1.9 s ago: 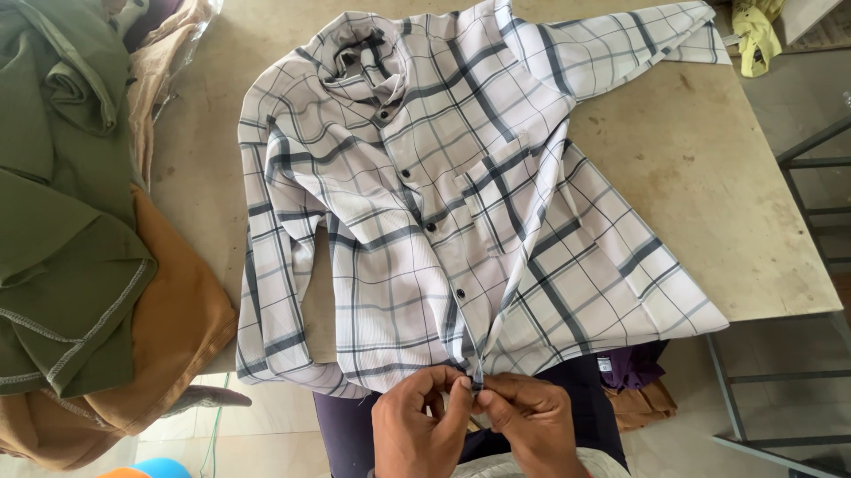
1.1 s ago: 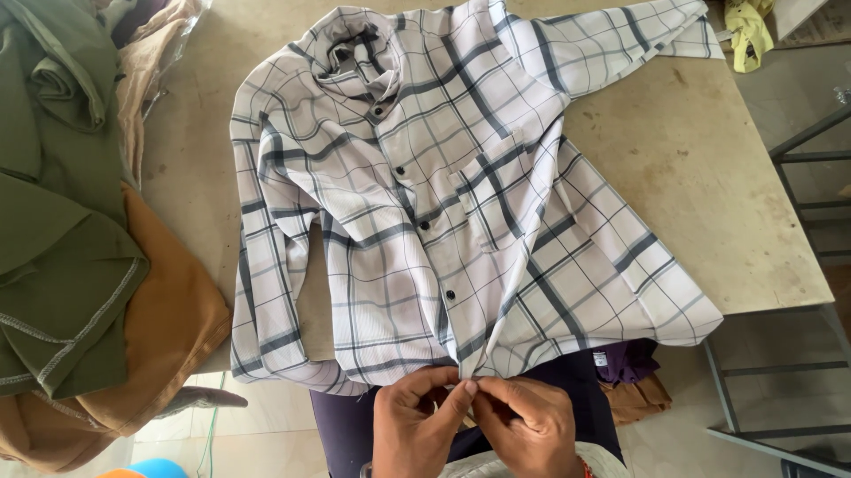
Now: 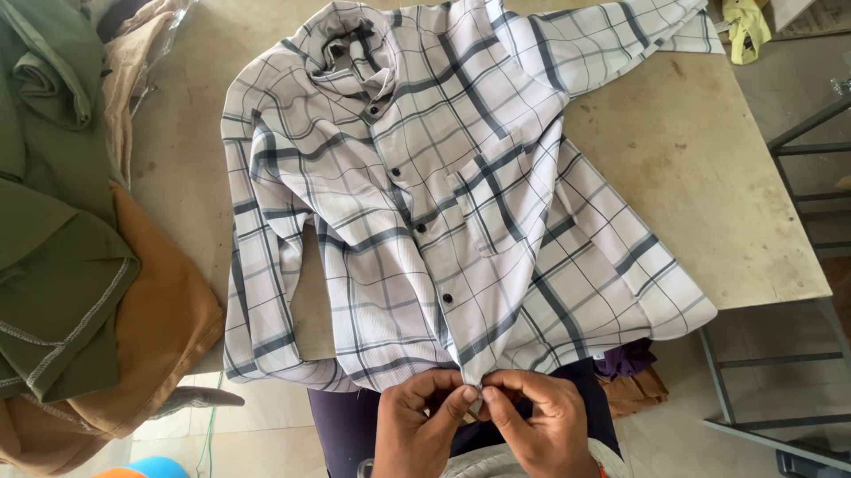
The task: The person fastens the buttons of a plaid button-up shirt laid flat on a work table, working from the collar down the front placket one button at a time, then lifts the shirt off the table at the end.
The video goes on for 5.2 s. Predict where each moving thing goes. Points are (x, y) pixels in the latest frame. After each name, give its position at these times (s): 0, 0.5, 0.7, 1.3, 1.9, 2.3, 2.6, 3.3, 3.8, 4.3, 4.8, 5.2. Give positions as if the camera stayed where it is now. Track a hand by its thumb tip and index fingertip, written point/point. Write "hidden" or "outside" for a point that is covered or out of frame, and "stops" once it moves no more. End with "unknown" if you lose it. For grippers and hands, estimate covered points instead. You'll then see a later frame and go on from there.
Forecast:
white plaid button-up shirt: (441, 219) (444, 218) (442, 219) (439, 218) (441, 220) (441, 222) (441, 222) (441, 226) (448, 229) (449, 230) (451, 231) (453, 240)
left hand: (473, 388)/(475, 388) (464, 381)/(470, 380) (473, 384)/(473, 383) (477, 382)/(466, 389) (468, 379)/(461, 387) (468, 386)/(468, 383) (468, 383)/(465, 387) (468, 388)/(470, 400) (462, 391)/(466, 403) (475, 401)/(480, 404) (491, 405)/(486, 384) (486, 394)/(501, 372)
right hand: (486, 391)/(483, 386) (473, 398)/(488, 371) (482, 387)/(489, 381) (495, 385)/(487, 396) (483, 397)/(482, 382) (477, 394)/(484, 377) (476, 392)/(480, 376) (484, 393)/(489, 398) (492, 392)/(511, 375) (493, 401)/(502, 379) (512, 396)/(520, 376) (519, 387)/(524, 372)

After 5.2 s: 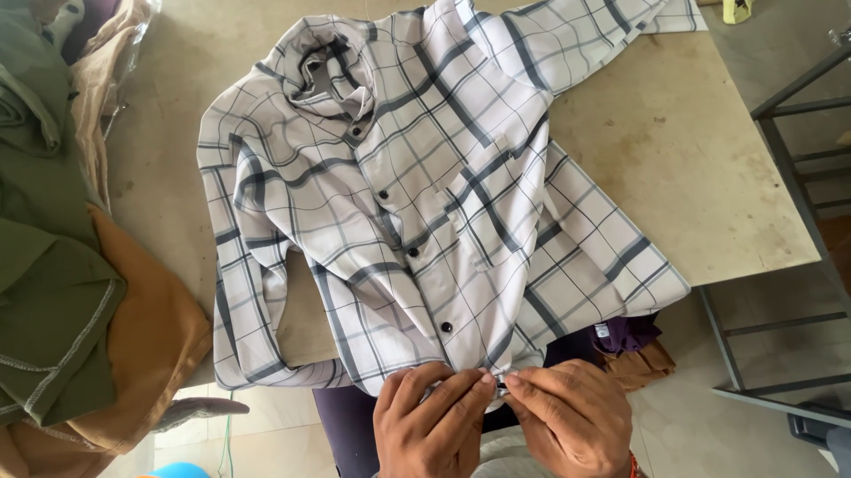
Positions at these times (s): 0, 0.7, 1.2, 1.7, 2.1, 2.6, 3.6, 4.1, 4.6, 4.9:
white plaid button-up shirt: (435, 240) (448, 256) (443, 277) (438, 284) (446, 271) (416, 202) (397, 94) (407, 86) (408, 95) (402, 70)
left hand: (477, 395)/(490, 373) (483, 411)/(498, 382) (486, 427)/(502, 389) (483, 428)/(487, 410) (467, 432)/(482, 411) (360, 227)/(333, 165) (322, 57)/(302, 9) (324, 54)/(311, 20) (337, 71)/(301, 33) (405, 97)/(408, 92)
right hand: (510, 386)/(513, 371) (505, 399)/(514, 393) (510, 410)/(523, 403) (504, 419)/(516, 412) (498, 426)/(514, 418) (489, 251)/(507, 186) (448, 35)/outside (559, 367)/(564, 354) (609, 336)/(612, 308) (498, 181)/(523, 175)

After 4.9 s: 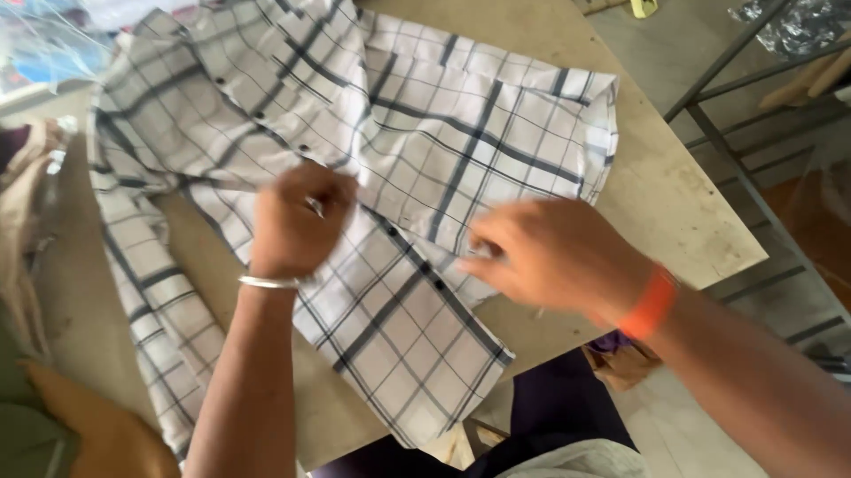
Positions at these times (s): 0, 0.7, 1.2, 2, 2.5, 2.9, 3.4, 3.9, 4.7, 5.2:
white plaid button-up shirt: (339, 166) (342, 178) (346, 178) (344, 181) (342, 181) (343, 179) (347, 182) (351, 187) stops
left hand: (349, 193)/(351, 186) (394, 247)/(385, 246) (393, 244)/(391, 241) (394, 241)/(394, 234) (389, 239)/(394, 235) (395, 236)/(392, 234) (398, 236)/(396, 235) (401, 247)/(398, 242) (400, 254)/(400, 242) (393, 243)/(392, 237)
right hand: (464, 267)/(489, 251) (406, 250)/(420, 229) (417, 228)/(414, 226) (412, 228)/(410, 231) (413, 232)/(408, 234) (413, 234)/(407, 234) (416, 235)/(409, 235) (415, 243)/(415, 247) (410, 247)/(417, 251) (418, 235)/(411, 242)

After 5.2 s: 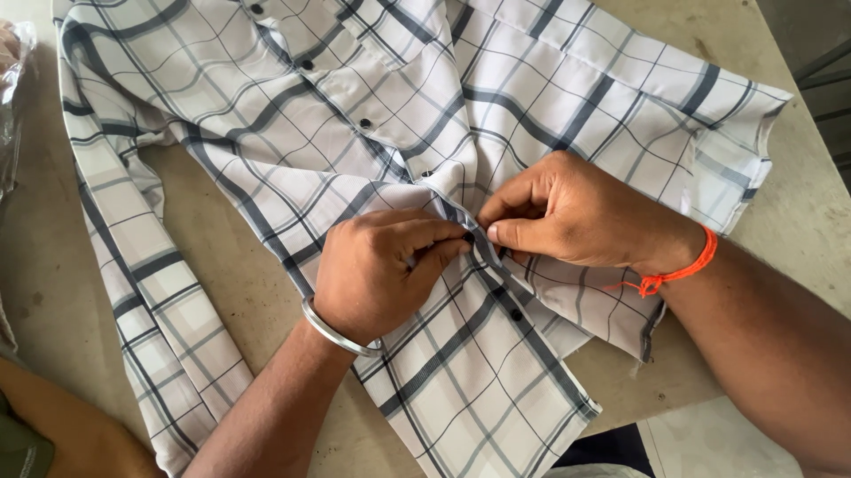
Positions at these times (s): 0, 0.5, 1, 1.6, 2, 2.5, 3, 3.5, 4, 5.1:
white plaid button-up shirt: (412, 157) (422, 148) (423, 146) (426, 151) (422, 150) (414, 156) (403, 153) (393, 148) (374, 140) (383, 132)
left hand: (463, 243)/(461, 234) (469, 241)/(468, 229) (460, 223)/(453, 214) (467, 228)/(469, 213) (468, 227)/(478, 220) (463, 235)/(475, 218) (452, 230)/(459, 214) (418, 201)/(411, 196) (388, 211)/(399, 202) (472, 269)/(447, 253)
right hand: (493, 235)/(478, 240) (488, 261)/(487, 243) (484, 228)/(484, 215) (490, 223)/(521, 227) (491, 220)/(527, 231) (496, 217)/(523, 226) (490, 225)/(510, 228) (475, 241)/(499, 216) (469, 268)/(475, 229) (490, 235)/(485, 229)

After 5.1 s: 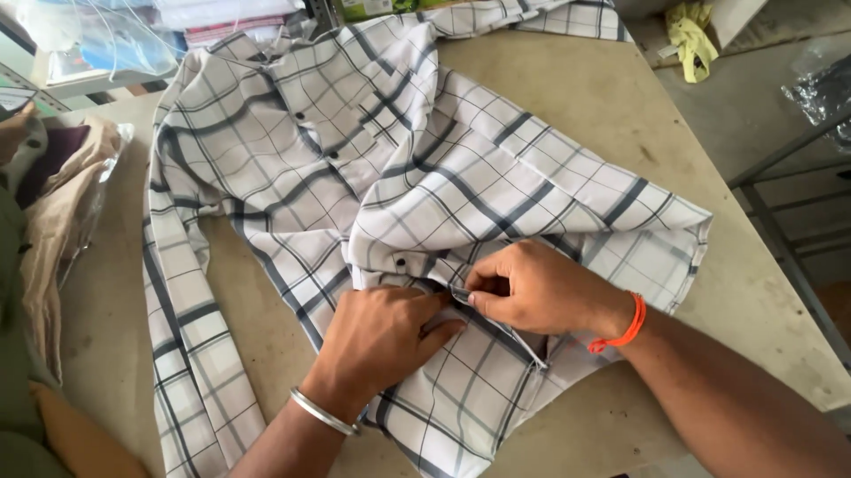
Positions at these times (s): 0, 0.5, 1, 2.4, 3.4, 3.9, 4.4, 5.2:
white plaid button-up shirt: (388, 216) (384, 211) (380, 209) (388, 201) (388, 199) (387, 208) stops
left hand: (462, 331)/(440, 317) (452, 323)/(447, 314) (462, 317)/(450, 313) (451, 303)/(452, 283) (451, 285)/(446, 272) (452, 300)/(447, 285) (460, 299)/(442, 281) (451, 287)/(445, 277)
right hand: (477, 301)/(474, 296) (484, 308)/(471, 300) (476, 306)/(482, 303) (476, 293)/(479, 301) (469, 283)/(466, 279) (471, 294)/(472, 293) (475, 294)/(468, 291) (461, 301)/(454, 276)

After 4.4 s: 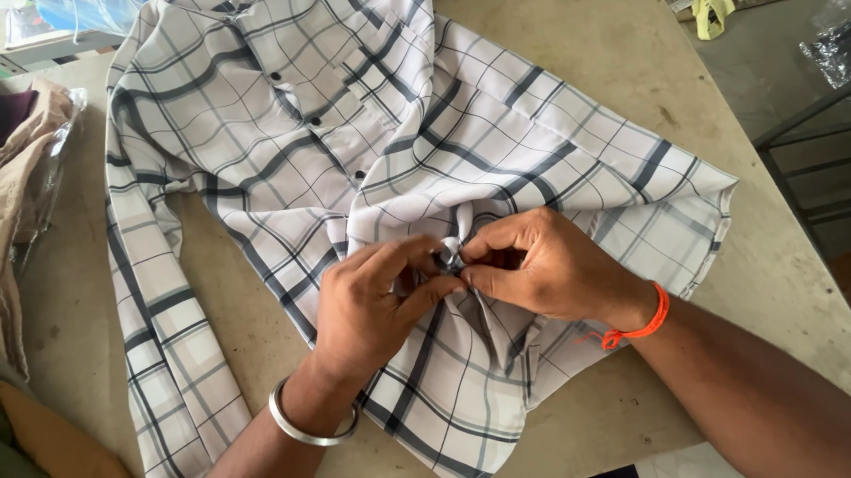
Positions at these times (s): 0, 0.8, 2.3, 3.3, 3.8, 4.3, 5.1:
left hand: (456, 281)/(437, 262) (446, 269)/(439, 258) (444, 279)/(452, 246) (445, 275)/(441, 263) (446, 273)/(453, 245) (453, 278)/(461, 246) (448, 285)/(455, 261)
right hand: (472, 276)/(465, 273) (457, 284)/(450, 257) (458, 270)/(457, 255) (465, 257)/(474, 253) (471, 252)/(485, 252) (473, 261)/(480, 255) (470, 266)/(488, 272)

